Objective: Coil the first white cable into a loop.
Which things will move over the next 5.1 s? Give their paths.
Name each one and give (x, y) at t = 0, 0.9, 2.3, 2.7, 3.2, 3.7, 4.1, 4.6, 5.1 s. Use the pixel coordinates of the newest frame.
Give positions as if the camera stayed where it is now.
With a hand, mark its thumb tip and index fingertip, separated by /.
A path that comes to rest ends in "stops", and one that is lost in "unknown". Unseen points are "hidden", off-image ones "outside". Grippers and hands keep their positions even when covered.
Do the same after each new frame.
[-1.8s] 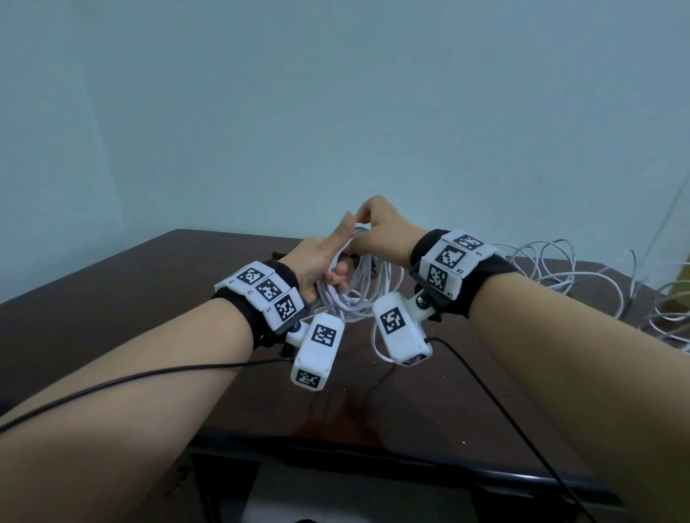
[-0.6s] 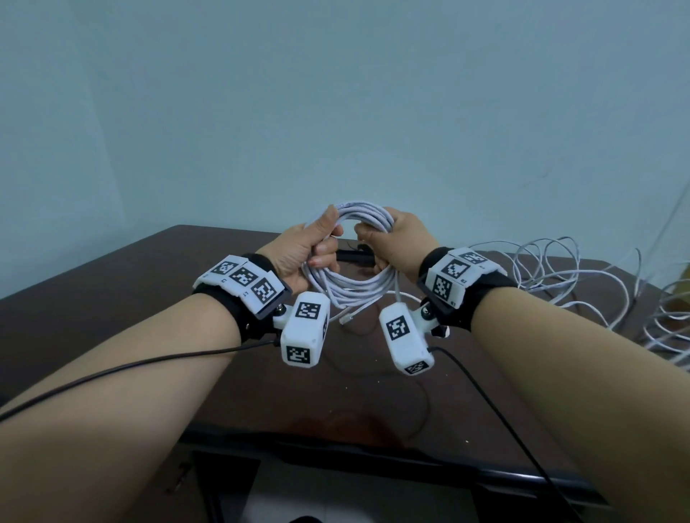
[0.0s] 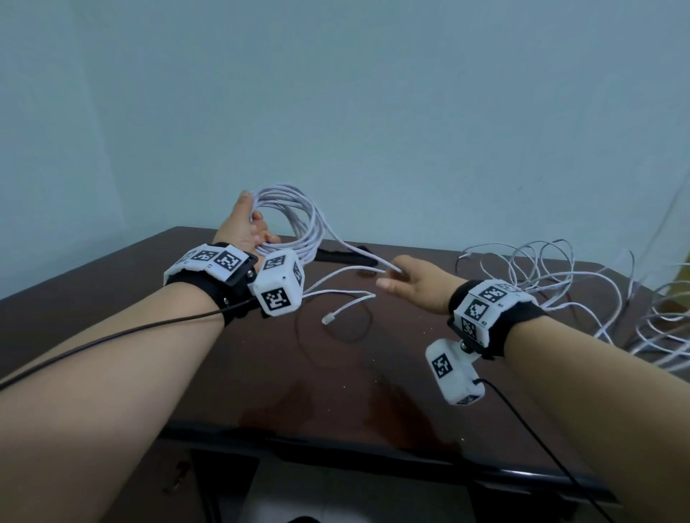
coiled white cable: (289, 226) (336, 272) (349, 250) (311, 229) (278, 225) (279, 224) (304, 238) (357, 263) (355, 254)
left hand: (249, 188)/(257, 215) (332, 226)/(333, 248) (321, 200)/(323, 235) (273, 191)/(286, 224) (237, 188)/(257, 224) (249, 182)/(261, 225) (292, 198)/(289, 235) (320, 196)/(349, 244) (345, 233)/(343, 241)
right hand: (377, 282)/(388, 286) (346, 254)/(336, 246) (346, 247)/(377, 218) (349, 286)/(372, 263) (386, 355)/(363, 341) (376, 324)/(389, 323) (374, 231)/(373, 257) (385, 192)/(378, 194) (402, 219)/(395, 228)

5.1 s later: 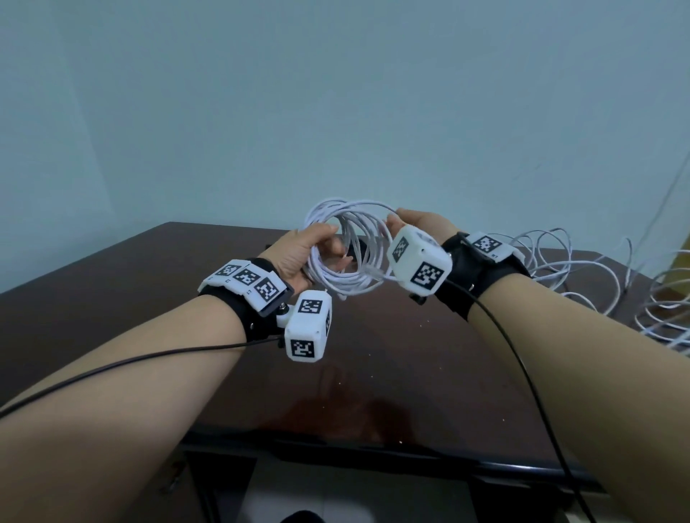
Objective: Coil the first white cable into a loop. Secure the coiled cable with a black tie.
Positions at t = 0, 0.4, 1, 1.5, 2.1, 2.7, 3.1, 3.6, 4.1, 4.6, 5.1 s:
coiled white cable: (348, 247) (328, 239) (328, 242) (357, 253) (362, 245) (368, 256) (319, 274) (283, 244) (279, 247) (287, 225) (316, 252)
black strap tie: (336, 251) (336, 251) (336, 251) (336, 251) (336, 251) (336, 251) (336, 251) (336, 251) (328, 263) (356, 233) (351, 176)
left hand: (338, 226)/(335, 234) (307, 204)/(304, 224) (315, 201)/(317, 237) (354, 208)/(358, 235) (360, 200)/(359, 228) (358, 220)/(351, 232) (291, 227)/(278, 253) (259, 221)/(262, 231) (253, 220)/(253, 234) (257, 190)/(245, 211) (302, 223)/(288, 236)
right hand: (396, 211)/(389, 220) (345, 259)/(369, 286) (354, 235)/(354, 256) (340, 224)/(355, 252) (360, 230)/(380, 221) (355, 251)/(383, 229) (303, 240)/(325, 279) (341, 254)/(344, 240) (341, 259)/(340, 257) (342, 193)/(344, 200) (350, 143)/(357, 150)

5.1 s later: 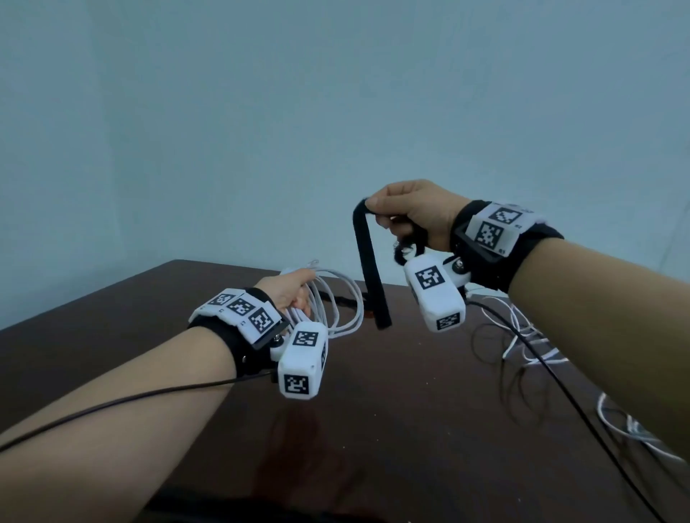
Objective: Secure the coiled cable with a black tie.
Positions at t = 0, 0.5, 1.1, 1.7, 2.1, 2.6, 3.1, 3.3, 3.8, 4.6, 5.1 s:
coiled white cable: (327, 304) (343, 315) (351, 323) (357, 334) (356, 328) (369, 354) (369, 350) (369, 353) (358, 342) (364, 361) (366, 350)
black strap tie: (364, 232) (367, 251) (382, 291) (367, 320) (360, 345) (350, 367) (357, 350) (356, 309) (374, 263) (362, 315) (362, 298)
left hand: (315, 274)/(301, 288) (321, 275)/(324, 295) (327, 283)/(331, 298) (355, 296)/(358, 304) (354, 294)/(349, 303) (385, 327)/(373, 325) (381, 316)/(363, 320) (381, 320)/(367, 328) (358, 324)/(349, 329) (353, 343)/(349, 339) (356, 326)/(353, 331)
right hand: (367, 206)/(374, 212) (377, 245)/(379, 244) (382, 291)/(374, 301) (368, 326)/(356, 332) (372, 261)/(376, 283) (352, 290)/(367, 301) (356, 280)/(382, 294) (352, 252)/(371, 254) (393, 222)/(400, 234) (361, 319)/(341, 303) (370, 321)/(372, 312)

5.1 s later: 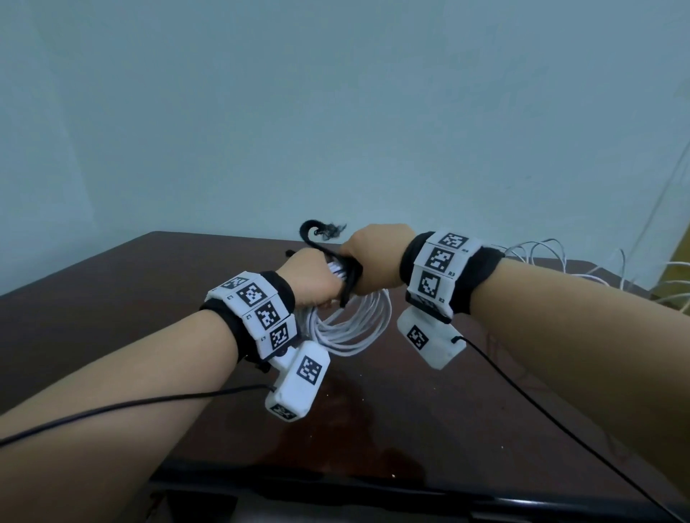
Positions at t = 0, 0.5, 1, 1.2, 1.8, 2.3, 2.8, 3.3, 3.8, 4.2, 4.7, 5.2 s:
coiled white cable: (346, 313) (348, 303) (348, 293) (352, 294) (329, 276) (332, 282) (344, 299) (344, 301) (332, 312) (316, 312) (304, 295) (309, 283)
black strap tie: (340, 259) (350, 253) (352, 255) (354, 255) (329, 257) (326, 265) (349, 276) (345, 268) (336, 266) (343, 255) (306, 253) (316, 261)
left hand: (336, 289)/(331, 293) (348, 267)/(346, 229) (345, 265)/(335, 272) (354, 276)/(348, 275) (334, 235)/(314, 265) (330, 243)/(315, 268) (352, 269)/(353, 260) (354, 268)/(355, 261) (343, 279)/(336, 277) (339, 273)/(323, 281) (323, 246)/(300, 267) (322, 255)/(311, 245)
right hand: (349, 283)/(352, 274) (355, 272)/(368, 271) (355, 262)/(361, 256) (362, 260)/(364, 253) (355, 271)/(355, 275) (361, 232)/(341, 235) (360, 254)/(357, 265) (356, 268)/(340, 286) (352, 271)/(347, 277) (365, 226)/(371, 233) (330, 274)/(326, 282) (351, 219)/(338, 223)

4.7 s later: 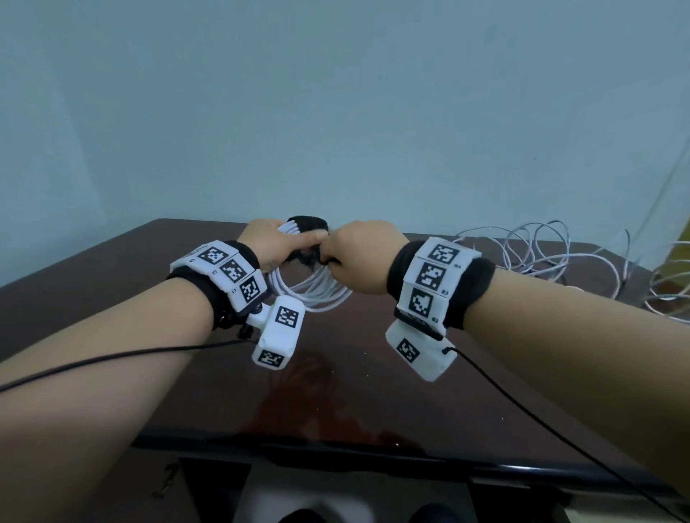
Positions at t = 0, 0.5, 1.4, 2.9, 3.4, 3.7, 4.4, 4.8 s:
coiled white cable: (308, 275) (314, 263) (321, 272) (312, 280) (315, 281) (316, 278) (319, 287) (319, 274)
black strap tie: (310, 234) (320, 242) (325, 240) (309, 235) (305, 238) (301, 236) (324, 237) (317, 232)
left hand: (326, 226)/(304, 248) (326, 235)/(315, 226) (333, 242)/(329, 226) (319, 243)/(308, 252) (306, 253)/(307, 245) (311, 240)/(311, 250) (310, 226)/(307, 244) (310, 212)/(297, 239)
right hand: (334, 254)/(330, 262) (354, 199)/(342, 203) (340, 249)/(340, 248) (320, 253)/(317, 221) (295, 248)/(303, 237) (312, 230)/(316, 231) (348, 221)/(342, 223) (338, 217)/(322, 209)

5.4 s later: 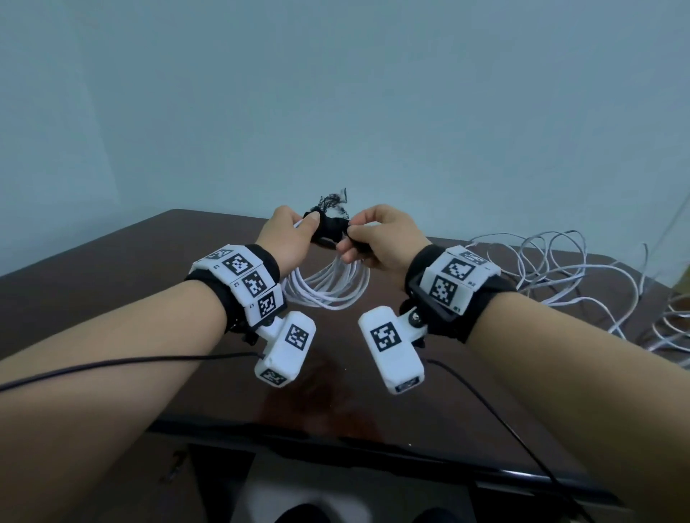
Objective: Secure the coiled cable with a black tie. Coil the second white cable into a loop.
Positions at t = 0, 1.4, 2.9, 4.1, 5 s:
coiled white cable: (328, 272) (348, 274) (325, 285) (267, 312) (273, 291)
black strap tie: (331, 228) (344, 220) (338, 243) (279, 298) (301, 281)
left hand: (314, 208)/(303, 235) (337, 229)/(339, 240) (325, 259)/(325, 260) (266, 303)/(265, 281) (468, 243)/(453, 247)
right hand: (354, 231)/(356, 224) (346, 216)/(348, 228) (327, 231)/(336, 256) (268, 320)/(282, 280) (532, 296)/(531, 295)

